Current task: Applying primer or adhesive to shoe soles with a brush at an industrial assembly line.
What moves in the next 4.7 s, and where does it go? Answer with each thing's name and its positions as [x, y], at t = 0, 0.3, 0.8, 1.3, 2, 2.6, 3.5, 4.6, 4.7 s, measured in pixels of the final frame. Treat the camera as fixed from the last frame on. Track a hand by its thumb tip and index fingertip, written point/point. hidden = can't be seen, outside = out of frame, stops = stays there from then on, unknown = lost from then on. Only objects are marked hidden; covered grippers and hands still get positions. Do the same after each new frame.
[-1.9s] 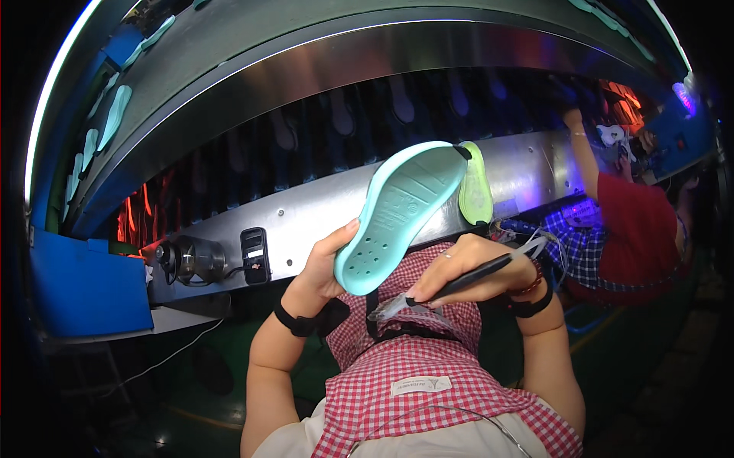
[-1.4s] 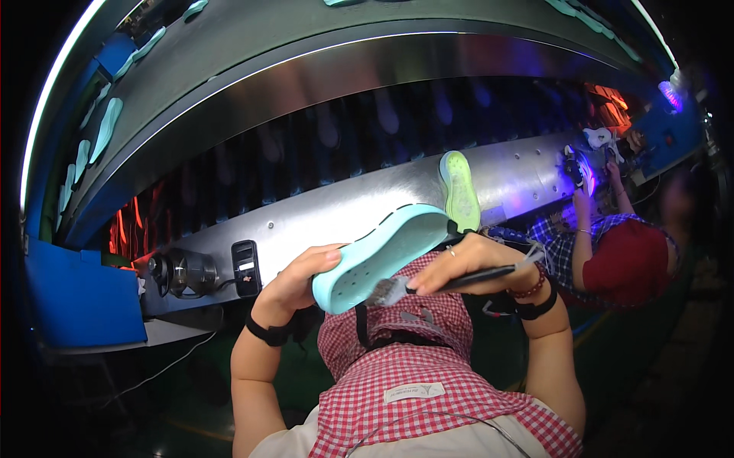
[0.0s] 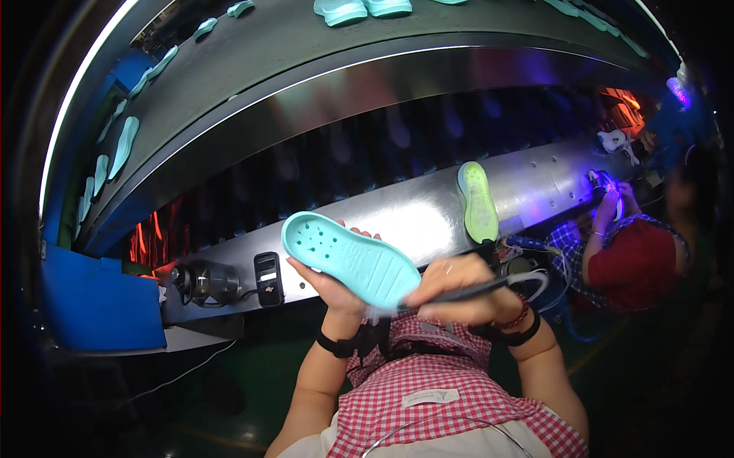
black-handled glue brush: [442, 297] [453, 292] [434, 264] [432, 291] [449, 285] [479, 292] [447, 246] [473, 246] [472, 245]
turquoise shoe sole: [351, 260] [337, 256] [339, 239] [356, 201] [407, 223] [405, 279] [399, 251] [156, 133] [139, 130]
left hand: [287, 259]/[342, 224] [268, 263]/[326, 217] [271, 245]/[329, 202] [320, 236]/[344, 196] [358, 226]/[391, 213] [393, 260]/[409, 258] [374, 252]/[396, 238] [131, 178]/[157, 136] [120, 172]/[141, 130]
right hand: [422, 310]/[412, 294] [432, 300]/[422, 290] [439, 267]/[428, 257] [427, 294]/[416, 280] [443, 303]/[429, 290] [473, 304]/[453, 302] [440, 250]/[433, 243] [481, 244]/[470, 238] [480, 242]/[469, 237]

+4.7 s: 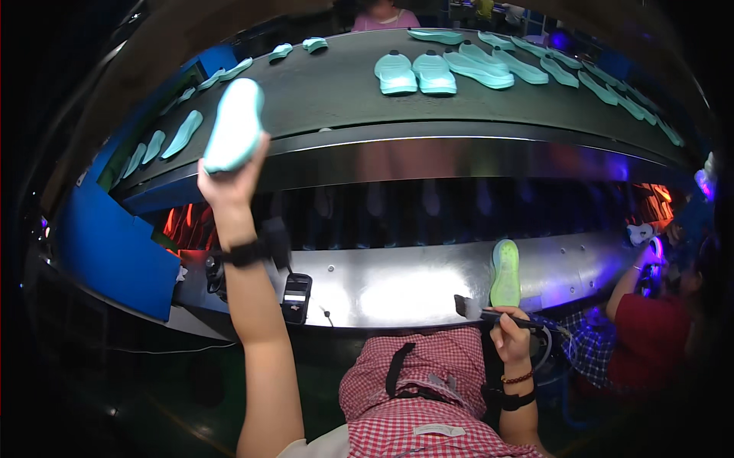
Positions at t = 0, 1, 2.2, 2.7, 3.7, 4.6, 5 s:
black-handled glue brush: [497, 316] [510, 314] [449, 340] [452, 311] [454, 321] [481, 344] [487, 361]
turquoise shoe sole: [395, 74] [358, 112] [393, 302] [400, 302] [407, 260] [431, 317] [412, 310]
left hand: [202, 155]/[233, 125] [340, 109]/[339, 109] [360, 285]/[400, 280] [357, 283]/[407, 274] [373, 285]/[416, 268] [394, 303]/[417, 313] [346, 274]/[387, 292]
right hand: [504, 316]/[496, 309] [511, 314]/[508, 306] [431, 342]/[425, 332] [441, 319]/[436, 309] [451, 326]/[446, 316] [475, 356]/[466, 346] [475, 374]/[472, 361]

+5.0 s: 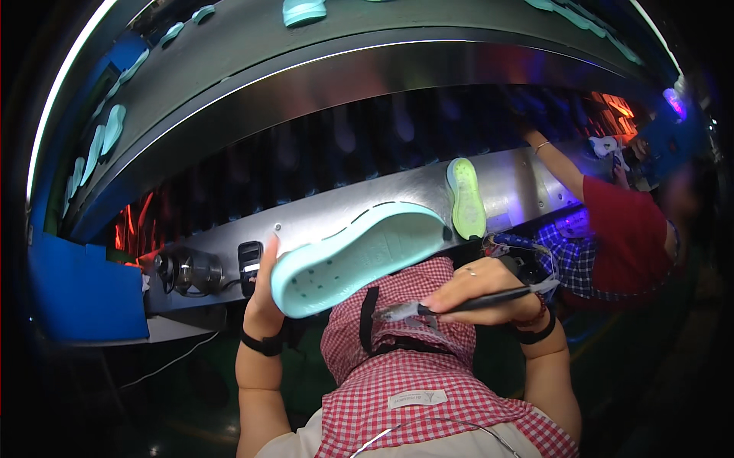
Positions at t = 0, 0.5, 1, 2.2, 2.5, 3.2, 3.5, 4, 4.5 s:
black-handled glue brush: [456, 305] [404, 286] [422, 305] [415, 277] [407, 251] [414, 254] [394, 253] [408, 230] [386, 286]
turquoise shoe sole: [358, 258] [345, 247] [334, 243] [319, 230] [321, 217] [329, 192] [316, 194] [317, 209] [310, 221]
left hand: [269, 238]/[323, 245] [292, 235]/[346, 215] [271, 242]/[323, 196] [255, 229]/[307, 187] [266, 227]/[313, 194] [288, 226]/[335, 190] [285, 229]/[327, 199] [303, 230]/[314, 185] [284, 250]/[302, 214]
right hand: [447, 322]/[437, 308] [390, 287]/[386, 276] [405, 321]/[393, 308] [399, 303]/[385, 289] [408, 254]/[397, 245] [406, 264]/[397, 251] [398, 263]/[389, 252] [408, 232]/[398, 221] [389, 293]/[381, 284]

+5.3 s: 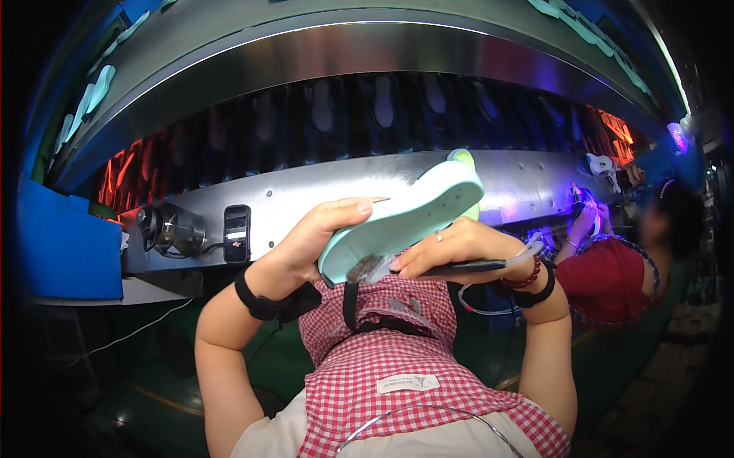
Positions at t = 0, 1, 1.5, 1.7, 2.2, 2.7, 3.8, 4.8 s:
black-handled glue brush: [430, 269] [438, 208] [445, 198] [476, 221] [474, 213] [478, 217] [431, 199] [432, 238]
turquoise shoe sole: [399, 222] [383, 213] [378, 204] [302, 136] [136, 49] stops
turquoise shoe sole: outside outside outside outside outside [262, 7] [387, 235] [362, 220]
left hand: [370, 206]/[392, 203] [355, 210]/[385, 206] [358, 200]/[378, 191] [254, 157]/[301, 139] outside [263, 19]/[252, 13] [344, 198]/[406, 200] [322, 186]/[385, 182]
right hand: [431, 282]/[415, 276] [435, 212]/[426, 201] [433, 194]/[430, 183] [491, 228]/[479, 218] [485, 213]/[477, 204] [486, 219]/[481, 210] [426, 203]/[420, 193] [412, 252]/[400, 237]

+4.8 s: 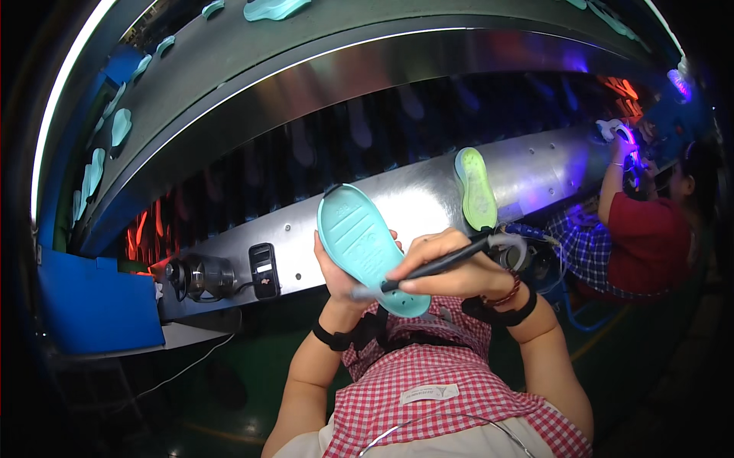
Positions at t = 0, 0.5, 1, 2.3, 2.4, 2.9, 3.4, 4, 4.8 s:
black-handled glue brush: [427, 269] [424, 271] [432, 261] [453, 282] [446, 283] [461, 265] [425, 261] [409, 281] [410, 270]
turquoise shoe sole: [367, 250] [334, 241] [324, 244] [403, 232] [407, 244] [384, 255] [362, 259] [343, 249] [331, 205]
left hand: [316, 230]/[374, 215] [272, 248]/[329, 204] [261, 251]/[317, 207] [360, 241]/[390, 233] [368, 242]/[397, 234] [333, 254]/[368, 250] [307, 235]/[372, 220] [282, 240]/[340, 207] [294, 247]/[333, 205]
right hand: [407, 287]/[394, 273] [415, 287]/[404, 272] [423, 283]/[412, 266] [443, 302]/[425, 290] [439, 297]/[421, 288] [456, 279]/[443, 266] [415, 271]/[408, 256] [399, 289]/[388, 275] [404, 277]/[395, 267]

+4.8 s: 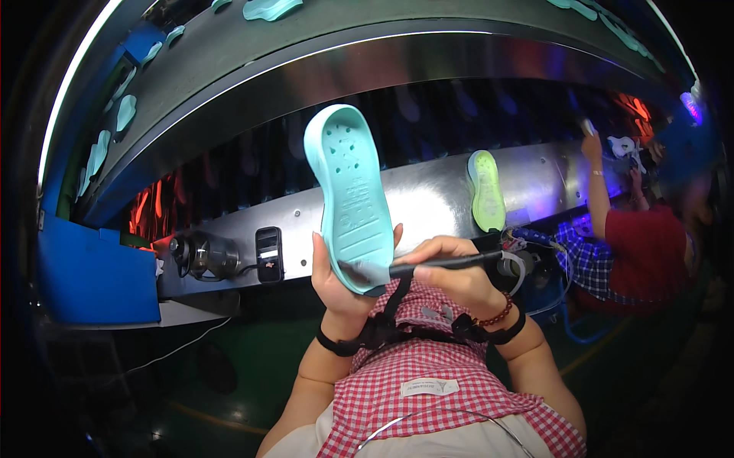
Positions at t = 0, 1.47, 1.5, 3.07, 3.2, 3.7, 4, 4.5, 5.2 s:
black-handled glue brush: [422, 267] [469, 269] [466, 264] [494, 221] [502, 218] [502, 220] [502, 218] [493, 215] [497, 196]
turquoise shoe sole: [351, 197] [407, 245] [407, 244] [166, 69] [177, 60] stops
turquoise shoe sole: [271, 8] [271, 8] [271, 8] [271, 8] [271, 8] outside outside outside [372, 6]
left hand: [308, 236]/[350, 197] [382, 230]/[400, 227] [381, 229]/[400, 227] [157, 74]/[179, 74] [222, 25]/[227, 35] [248, 33]/[234, 17] [246, 33]/[252, 17] [344, 1]/outside [259, 91]/[268, 76]
right hand: [416, 274]/[408, 263] [469, 281]/[447, 277] [469, 276]/[447, 272] [515, 223]/[506, 215] [511, 218]/[502, 212] [507, 220]/[500, 213] [507, 219]/[501, 212] [499, 213]/[493, 206] [496, 200]/[494, 187]

